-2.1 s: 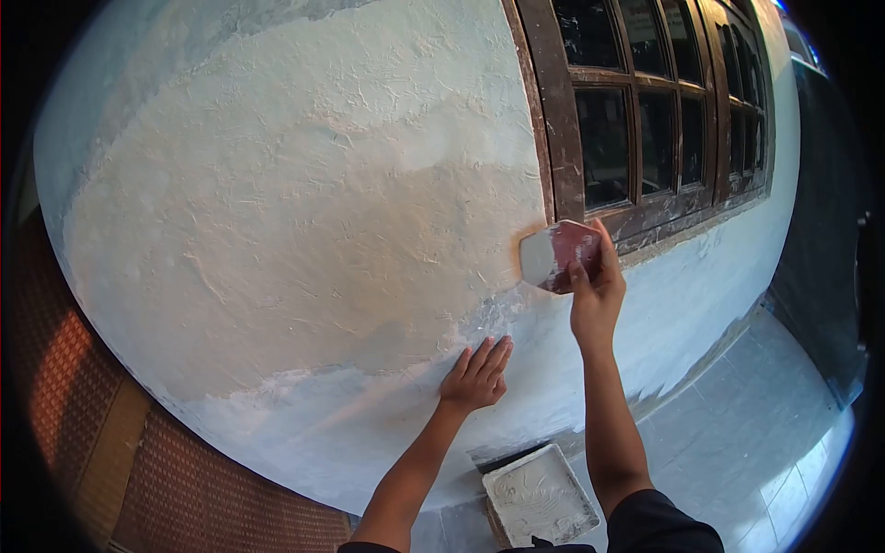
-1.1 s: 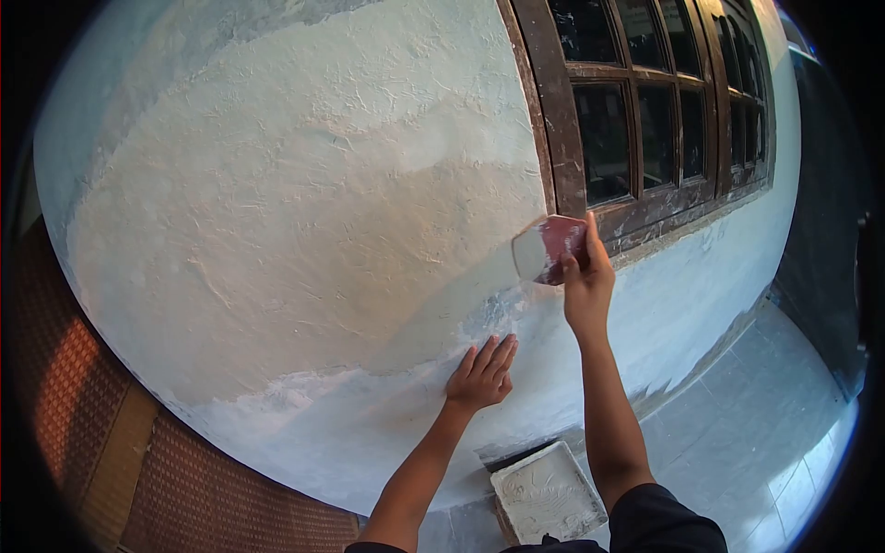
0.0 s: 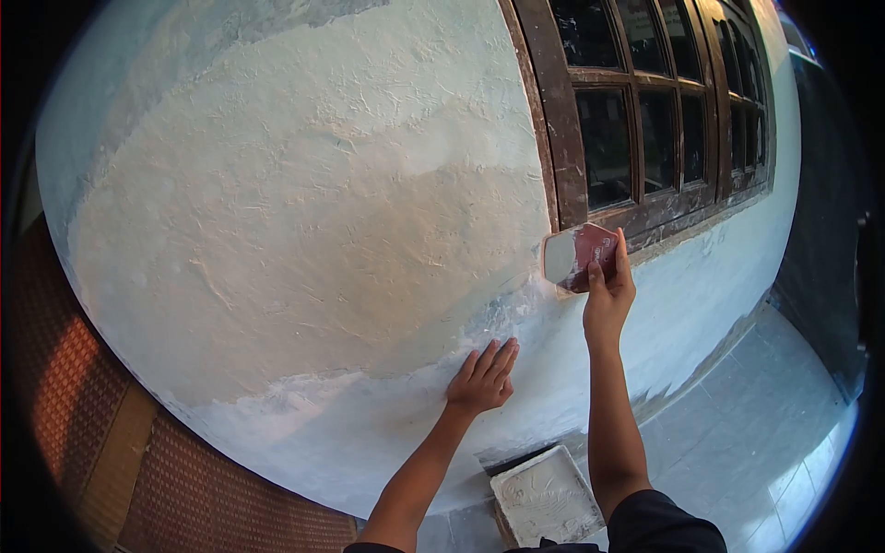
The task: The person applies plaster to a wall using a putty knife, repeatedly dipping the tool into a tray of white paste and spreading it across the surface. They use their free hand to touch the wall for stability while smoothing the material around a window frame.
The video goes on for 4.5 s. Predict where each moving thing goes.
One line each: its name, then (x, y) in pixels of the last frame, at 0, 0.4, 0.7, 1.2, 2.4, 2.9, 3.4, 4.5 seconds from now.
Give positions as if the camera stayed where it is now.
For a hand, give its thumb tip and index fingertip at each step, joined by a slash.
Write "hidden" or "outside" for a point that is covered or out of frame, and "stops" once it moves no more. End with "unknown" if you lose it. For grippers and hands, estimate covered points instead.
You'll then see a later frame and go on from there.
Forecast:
red plastic putty scraper: (581, 257) (582, 258) (582, 264) (525, 286) (581, 268) (588, 320) (565, 422) (553, 478)
left hand: (505, 374)/(512, 346) (505, 375)/(513, 345) (505, 375)/(512, 346) (506, 375)/(513, 346) (505, 374)/(512, 344) (508, 384)/(516, 353) (525, 472)/(535, 446) (538, 544)/(536, 522)
right hand: (588, 266)/(611, 228) (584, 266)/(606, 227) (591, 273)/(614, 233) (551, 293)/(561, 246) (591, 274)/(606, 241) (600, 322)/(608, 299) (577, 419)/(576, 407) (559, 475)/(552, 476)

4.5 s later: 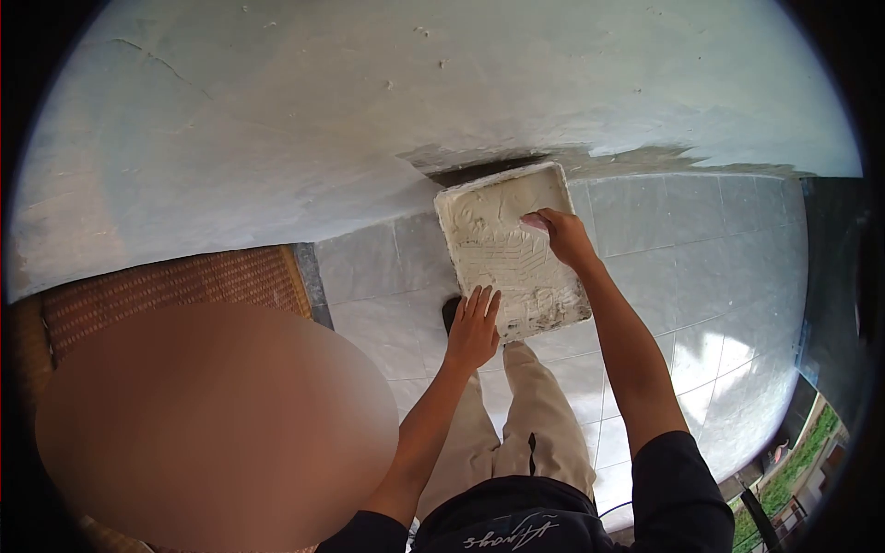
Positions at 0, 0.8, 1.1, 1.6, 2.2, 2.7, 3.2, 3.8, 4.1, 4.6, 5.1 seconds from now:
red plastic putty scraper: (535, 221) (527, 217) (528, 217) (541, 255) (562, 178) hidden hidden hidden hidden hidden hidden
left hand: (493, 330)/(496, 293) (506, 327)/(508, 295) (510, 330)/(516, 301) (499, 330)/(504, 297) (465, 237)/(468, 188) unknown
right hand: (545, 221)/(535, 218) (539, 213)/(525, 206) (537, 213)/(525, 207) (550, 248)/(541, 239) (582, 179)/(572, 152) unknown

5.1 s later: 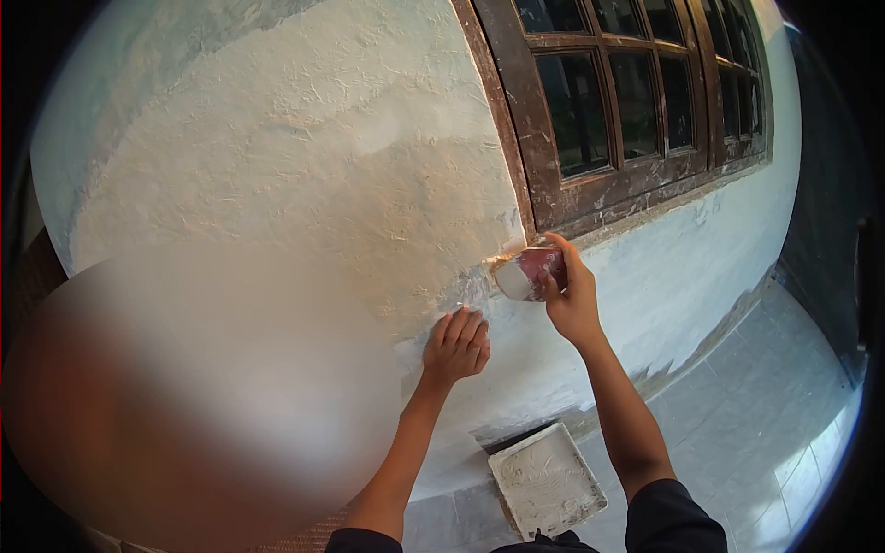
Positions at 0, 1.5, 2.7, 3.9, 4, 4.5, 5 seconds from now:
red plastic putty scraper: (530, 274) (541, 222) (547, 195) (520, 223) (550, 198) (537, 214) (514, 237)
right hand: (550, 278)/(550, 236) (557, 221)/(556, 191) (563, 197)/(566, 165) (539, 220)/(534, 190) (567, 194)/(568, 166) (557, 211)/(559, 182) (527, 238)/(527, 209)

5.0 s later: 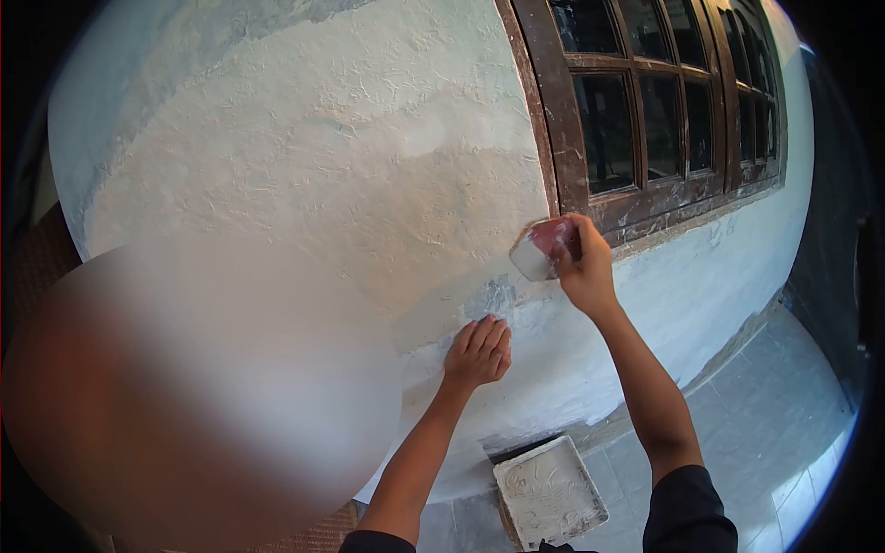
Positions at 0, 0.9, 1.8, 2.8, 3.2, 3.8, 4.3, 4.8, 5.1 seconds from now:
red plastic putty scraper: (545, 249) (587, 244) (578, 273) (573, 280) (576, 354) (559, 444) (555, 467) (565, 471) (567, 471)
left hand: (507, 349)/(506, 330) (505, 348)/(507, 328) (506, 347)/(506, 329) (506, 367)/(509, 352) (508, 429)/(513, 414) (520, 500)/(521, 480) (531, 526)/(530, 508) (541, 528)/(542, 511) (544, 530)/(545, 513)
right hand: (557, 250)/(559, 223) (597, 248)/(604, 221) (587, 271)/(596, 253) (582, 281)/(594, 268) (590, 353)/(596, 342) (567, 441)/(564, 434) (562, 460)/(558, 461) (570, 466)/(566, 467) (572, 468)/(568, 468)

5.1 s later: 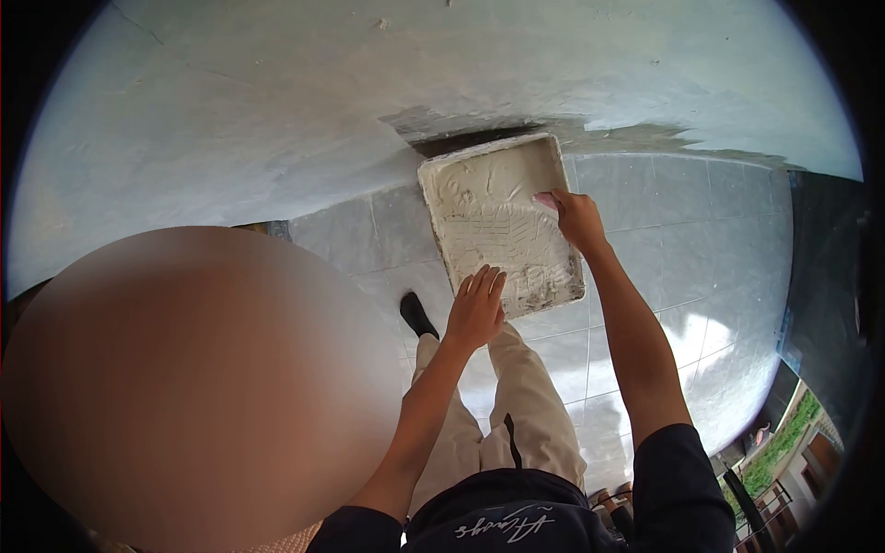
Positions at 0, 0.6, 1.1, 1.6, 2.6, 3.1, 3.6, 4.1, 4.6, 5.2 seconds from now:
red plastic putty scraper: (546, 202) (551, 207) (548, 223) (528, 218) hidden hidden hidden hidden hidden hidden
left hand: (497, 304)/(501, 274) (493, 312)/(497, 282) (485, 314)/(488, 281) (461, 290)/(464, 252) unknown
right hand: (555, 200)/(548, 197) (560, 205)/(552, 199) (555, 212)/(557, 210) (540, 217)/(533, 197) unknown

